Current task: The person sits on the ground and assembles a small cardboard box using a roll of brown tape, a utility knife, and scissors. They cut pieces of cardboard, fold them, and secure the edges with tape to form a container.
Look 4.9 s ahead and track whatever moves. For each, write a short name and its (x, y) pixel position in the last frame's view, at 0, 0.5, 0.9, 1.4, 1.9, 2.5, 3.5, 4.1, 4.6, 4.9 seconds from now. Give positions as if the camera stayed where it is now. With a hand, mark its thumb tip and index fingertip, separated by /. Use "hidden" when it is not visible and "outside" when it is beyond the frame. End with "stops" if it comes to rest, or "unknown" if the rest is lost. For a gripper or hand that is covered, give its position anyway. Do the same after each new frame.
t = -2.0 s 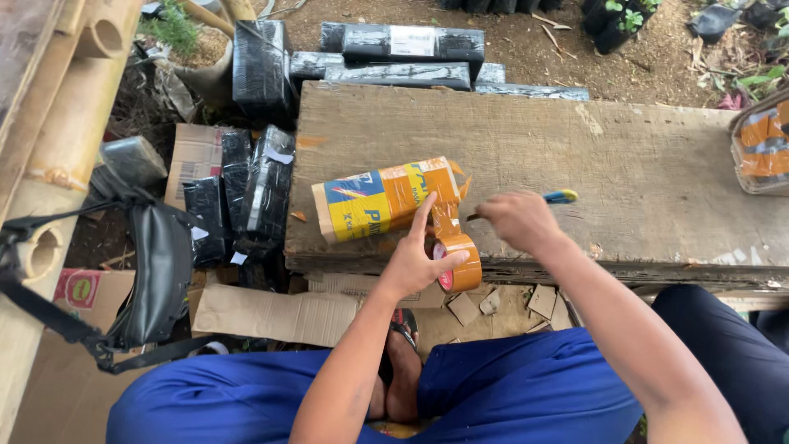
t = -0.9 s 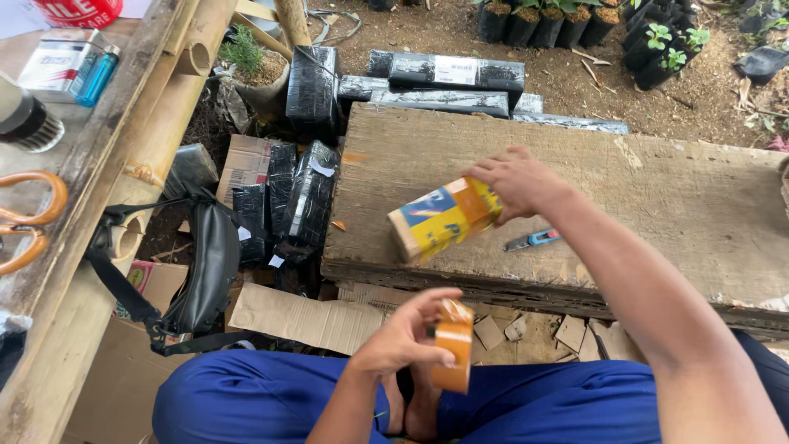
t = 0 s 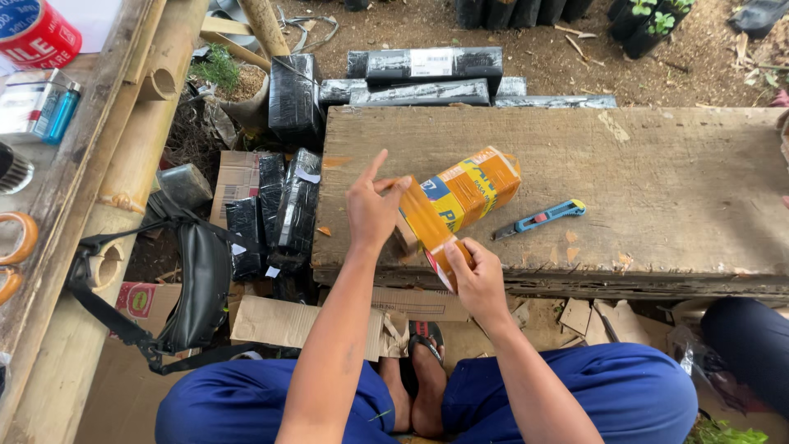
yellow printed cardboard box wrapped in tape: (460, 199) (460, 197) (460, 200) (449, 193) (438, 176) (434, 180) (442, 180) (454, 190) stops
roll of brown tape: (451, 261) (445, 260) (445, 262) (430, 230) (410, 212) (438, 253) (440, 269) (420, 225) (440, 251) (437, 263)
left hand: (410, 181)/(383, 149) (416, 223)/(427, 171) (418, 253)/(433, 181) (418, 225)/(414, 163) (420, 221)/(371, 161) (417, 220)/(368, 161) (411, 218)/(400, 163) (404, 228)/(400, 177) (426, 241)/(383, 172) (427, 242)/(387, 172)
right hand: (450, 245)/(447, 261) (446, 241)/(441, 259) (443, 244)/(443, 262) (433, 218)/(422, 216) (403, 179)/(399, 202) (440, 236)/(433, 252) (445, 253)/(435, 265) (423, 209)/(412, 210) (439, 233)/(435, 248) (439, 246)/(437, 263)

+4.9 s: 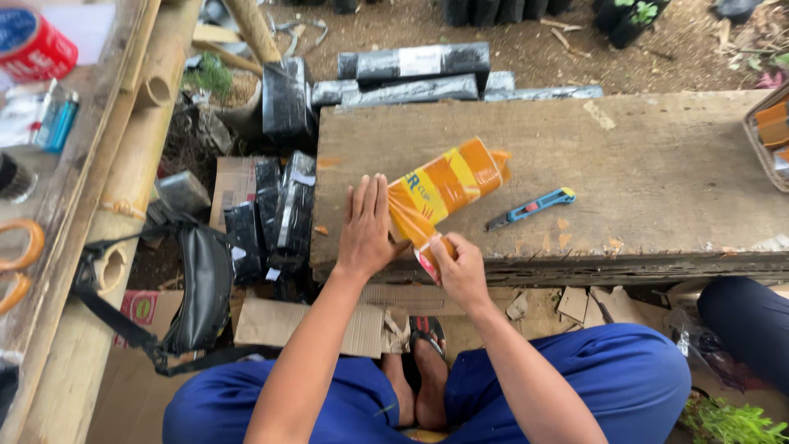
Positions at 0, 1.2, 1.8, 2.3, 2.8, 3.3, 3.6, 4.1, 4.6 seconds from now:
yellow printed cardboard box wrapped in tape: (443, 187) (445, 185) (424, 155) (415, 156) (420, 163) (422, 163) (425, 163) (420, 165) (419, 169)
roll of brown tape: (434, 257) (434, 255) (396, 190) (405, 200) (419, 227) (423, 239) (430, 245) (436, 257) (436, 253)
left hand: (423, 236)/(380, 169) (417, 240)/(398, 173) (397, 187)/(379, 136) (412, 201)/(366, 147) (413, 206)/(383, 144) (412, 206)/(383, 147) (398, 200)/(398, 153) (399, 210)/(413, 169) (445, 254)/(407, 212)
right hand: (434, 239)/(434, 257) (435, 239)/(432, 256) (399, 169)/(391, 182) (400, 180)/(402, 198) (418, 208)/(414, 221) (420, 222)/(421, 238) (432, 231)/(428, 244) (439, 242)/(436, 251) (452, 241)/(444, 251)

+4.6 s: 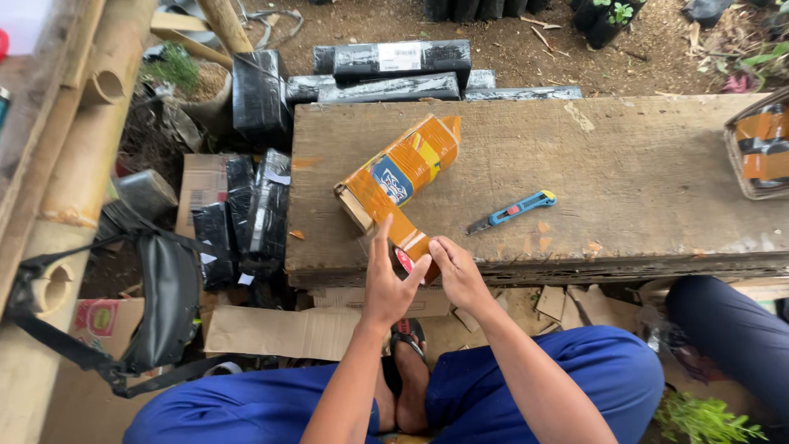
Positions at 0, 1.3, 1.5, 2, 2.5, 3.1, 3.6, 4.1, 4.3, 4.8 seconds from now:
yellow printed cardboard box wrapped in tape: (398, 171) (398, 171) (399, 172) (376, 210) (368, 211) (373, 206) (401, 246) (373, 211) (389, 205) (386, 209)
roll of brown tape: (417, 258) (424, 265) (432, 329) (430, 378) (429, 361) (558, 219) (577, 224) stops
left hand: (425, 259)/(386, 216) (430, 256)/(418, 236) (446, 328)/(445, 305) (446, 383)/(449, 340) (440, 368)/(431, 303) (428, 224)/(401, 148) (411, 279)/(419, 265) (374, 241)/(347, 213) (387, 247)/(358, 222) (404, 297)/(386, 285)
right hand: (433, 244)/(425, 254) (394, 226)/(363, 178) (383, 232)/(343, 183) (361, 279)/(317, 188) (408, 226)/(393, 151) (552, 236)/(557, 222) (505, 249)/(457, 252) (396, 234)/(408, 201) (433, 221)/(439, 209) (430, 274)/(434, 272)

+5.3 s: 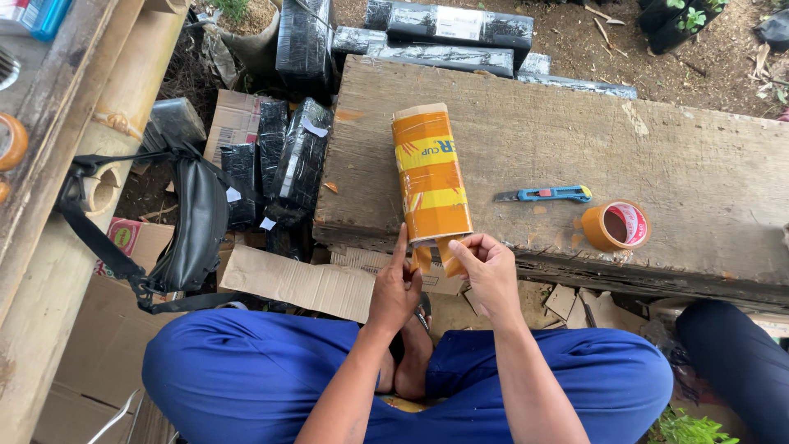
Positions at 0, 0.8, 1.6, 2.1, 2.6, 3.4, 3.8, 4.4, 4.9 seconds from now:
yellow printed cardboard box wrapped in tape: (430, 175) (430, 175) (430, 175) (440, 177) (437, 176) (433, 244) (471, 341) (436, 214) (438, 218)
left hand: (419, 274)/(398, 225) (410, 278)/(409, 222) (437, 272)/(450, 211) (449, 262)/(472, 212) (470, 241)/(407, 171) (437, 307)/(403, 255) (422, 329)/(421, 289) (390, 230)/(432, 219) (396, 238)/(431, 230)
right hand: (452, 240)/(455, 244) (457, 248)/(466, 242) (456, 253)/(459, 253) (473, 238)/(475, 232) (457, 223)/(456, 170) (443, 321)/(487, 233) (473, 365)/(479, 283) (457, 304)/(467, 221) (438, 299)/(460, 227)

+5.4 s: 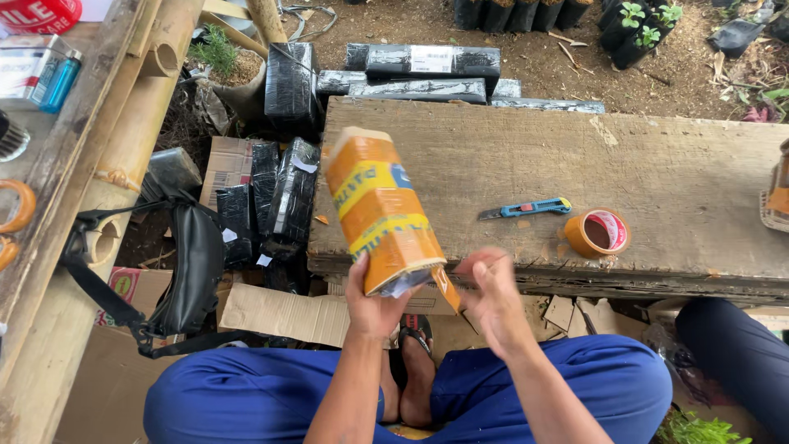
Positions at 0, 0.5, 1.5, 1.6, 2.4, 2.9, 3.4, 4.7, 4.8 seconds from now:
yellow printed cardboard box wrapped in tape: (382, 212) (409, 198) (408, 197) (407, 197) (403, 197) (404, 196) (403, 197) stops
left hand: (362, 252)/(394, 231) (376, 220)/(401, 204) (417, 276)/(437, 232) (419, 275)/(436, 230) (419, 273)/(434, 228) (412, 250)/(434, 228) (446, 285)/(431, 219) (377, 227)/(421, 206) (379, 219)/(439, 210)
right hand: (475, 265)/(471, 249) (465, 245)/(471, 252) (445, 275)/(439, 279) (446, 271)/(438, 279) (456, 279)/(424, 291) (449, 236)/(453, 246) (441, 245)/(435, 234) (524, 248)/(536, 230) (562, 256)/(581, 220)

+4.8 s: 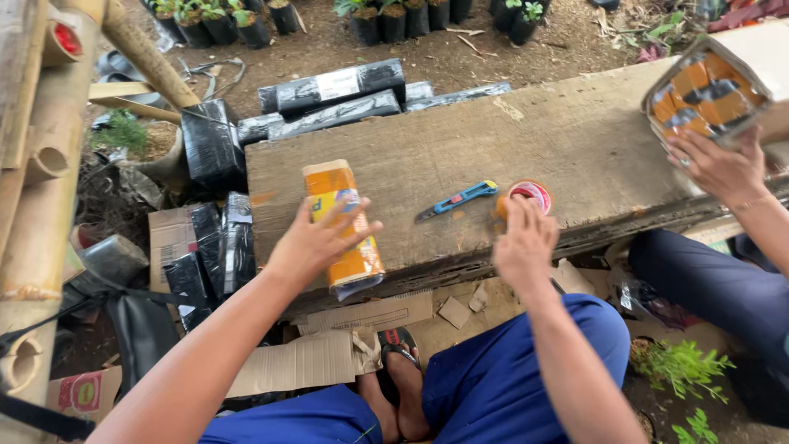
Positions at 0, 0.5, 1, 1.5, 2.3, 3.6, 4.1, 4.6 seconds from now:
yellow printed cardboard box wrapped in tape: (343, 227) (320, 252) stops
roll of brown tape: (525, 201) (465, 248) (427, 299) (432, 268) (419, 280) (397, 294) (387, 266) (391, 266)
left hand: (324, 250)/(379, 224) (365, 270)/(343, 208) (391, 302)/(414, 274) (392, 287)/(408, 275) (395, 284)/(393, 285) (372, 249)/(371, 251) (365, 170)/(359, 183) (357, 191)/(336, 151)
right hand: (503, 234)/(508, 196) (478, 272)/(471, 249) (456, 316)/(437, 296) (438, 304)/(433, 286) (429, 317)/(426, 296) (388, 306)/(395, 298) (385, 250)/(376, 256) (392, 255)/(385, 266)

